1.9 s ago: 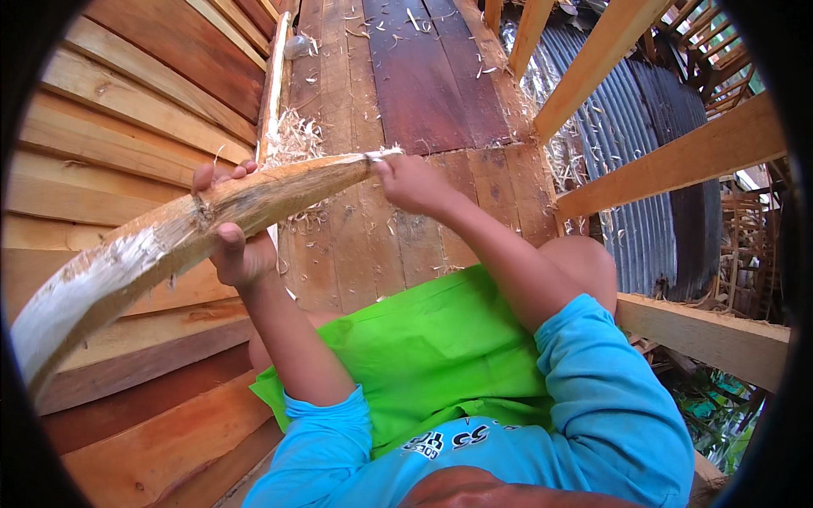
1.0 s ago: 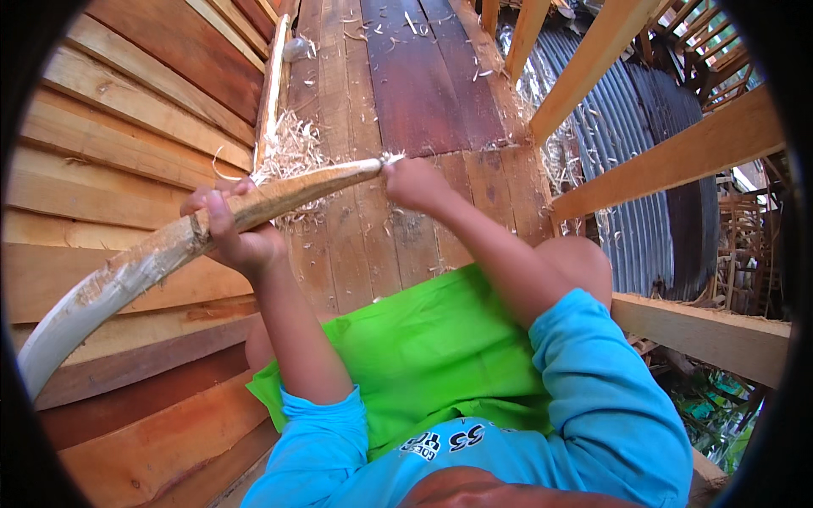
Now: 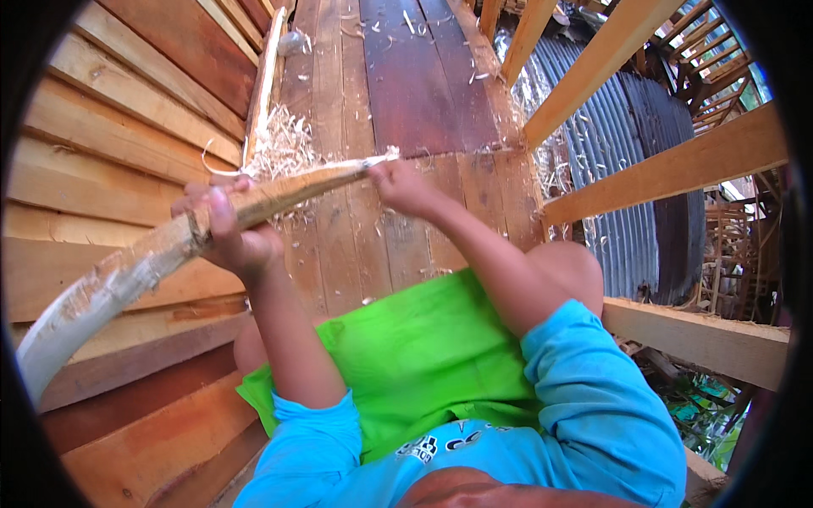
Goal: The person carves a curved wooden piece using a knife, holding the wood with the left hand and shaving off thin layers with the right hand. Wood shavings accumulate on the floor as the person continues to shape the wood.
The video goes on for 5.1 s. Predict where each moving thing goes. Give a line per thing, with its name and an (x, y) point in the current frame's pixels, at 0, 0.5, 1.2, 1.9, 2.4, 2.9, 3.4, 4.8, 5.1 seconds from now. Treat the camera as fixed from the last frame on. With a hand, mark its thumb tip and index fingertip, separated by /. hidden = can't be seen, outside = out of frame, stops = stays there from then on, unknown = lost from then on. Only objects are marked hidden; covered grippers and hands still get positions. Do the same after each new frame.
curved wooden piece: (197, 226) (207, 235) (197, 218) (197, 229) (194, 230) (197, 226) (187, 226) (188, 214) (188, 212)
carving knife: (366, 168) (378, 165) (386, 161) (364, 167) (365, 167) (391, 163) (390, 162) (392, 167) (383, 163)
left hand: (215, 194)/(207, 201) (233, 202)/(225, 209) (206, 186)/(203, 190) (210, 188)/(203, 198) (212, 189)/(201, 198) (211, 189)/(204, 197) (201, 192)/(193, 201) (221, 172)/(201, 182) (223, 174)/(198, 176)
right hand: (382, 173)/(391, 182) (391, 174)/(401, 182) (383, 169)/(390, 181) (387, 172)/(392, 180) (384, 180)/(386, 179) (403, 176)/(411, 180) (400, 173)/(410, 174) stops

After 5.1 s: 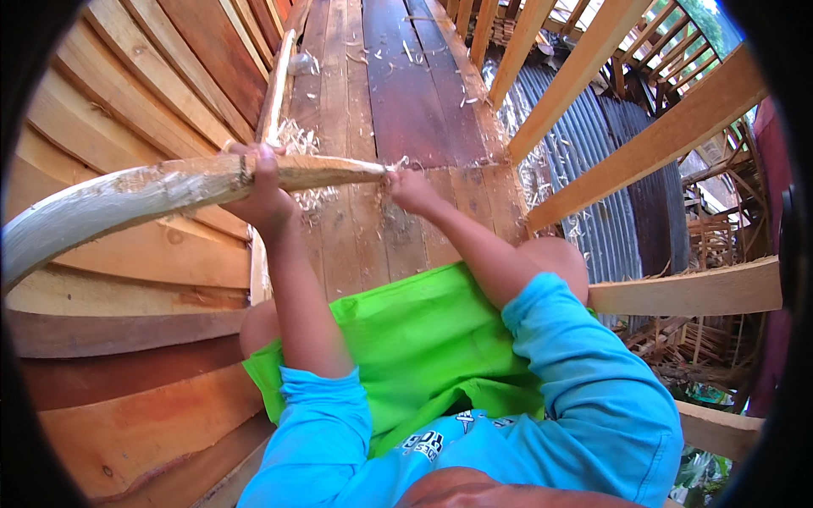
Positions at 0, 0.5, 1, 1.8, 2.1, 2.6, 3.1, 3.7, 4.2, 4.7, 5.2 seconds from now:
curved wooden piece: (226, 178) (240, 184) (224, 189) (216, 183) (221, 180) (231, 172) (230, 169) (225, 186) (196, 198) (167, 221) (165, 226)
carving knife: (386, 173) (404, 173) (374, 172) (387, 175) (393, 173) (391, 173) (391, 172) (391, 161) (402, 132) (362, 141) (359, 133)
left hand: (265, 148)/(240, 148) (288, 153)/(271, 163) (269, 151)/(249, 159) (253, 154)/(227, 158) (250, 149)/(225, 157) (260, 141)/(226, 146) (263, 137)/(219, 140) (261, 160)/(243, 167) (226, 166)/(214, 180) (181, 186)/(167, 190) (179, 189)/(167, 194)
right hand: (397, 179)/(406, 186) (413, 180)/(421, 183) (389, 183)/(397, 186) (390, 180)/(396, 185) (400, 187)/(403, 187) (397, 182)/(405, 186) (397, 180)/(407, 183) (408, 171)/(417, 169) (404, 144)/(416, 142) (357, 169)/(367, 175) (355, 163)/(361, 172)

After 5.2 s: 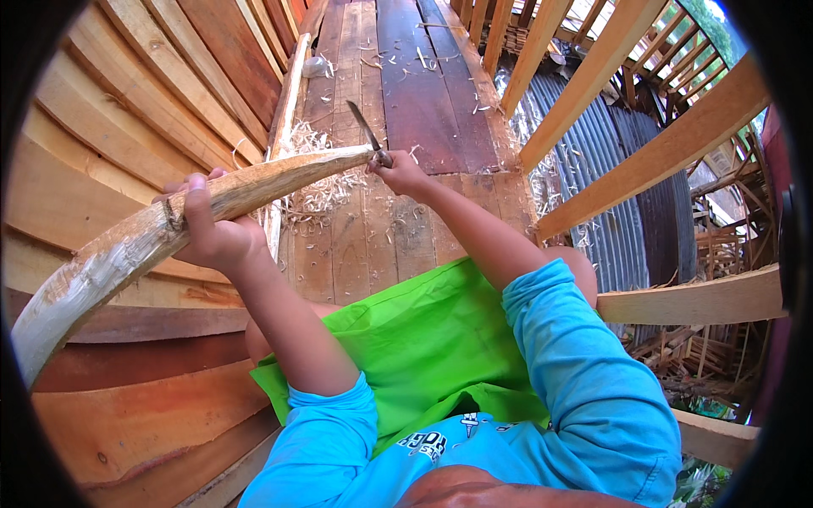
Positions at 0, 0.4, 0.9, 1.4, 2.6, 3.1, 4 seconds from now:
curved wooden piece: (178, 217) (151, 235) (149, 234) (155, 231) (152, 232) (152, 230) (232, 105)
carving knife: (372, 137) (445, 113) (316, 70) (346, 83) (369, 148) (380, 137) (339, 143)
left hand: (194, 181)/(181, 186) (164, 198)/(146, 208) (171, 199)/(144, 207) (178, 194)/(139, 205) (175, 196)/(136, 205) (174, 196)/(141, 204) (314, 120)/(283, 117)
right hand: (368, 167)/(373, 176) (426, 142)/(426, 144) (318, 107)/(328, 114) (344, 110)/(345, 122) (377, 168)/(386, 163) (384, 162)/(386, 160) (328, 200)/(334, 186)

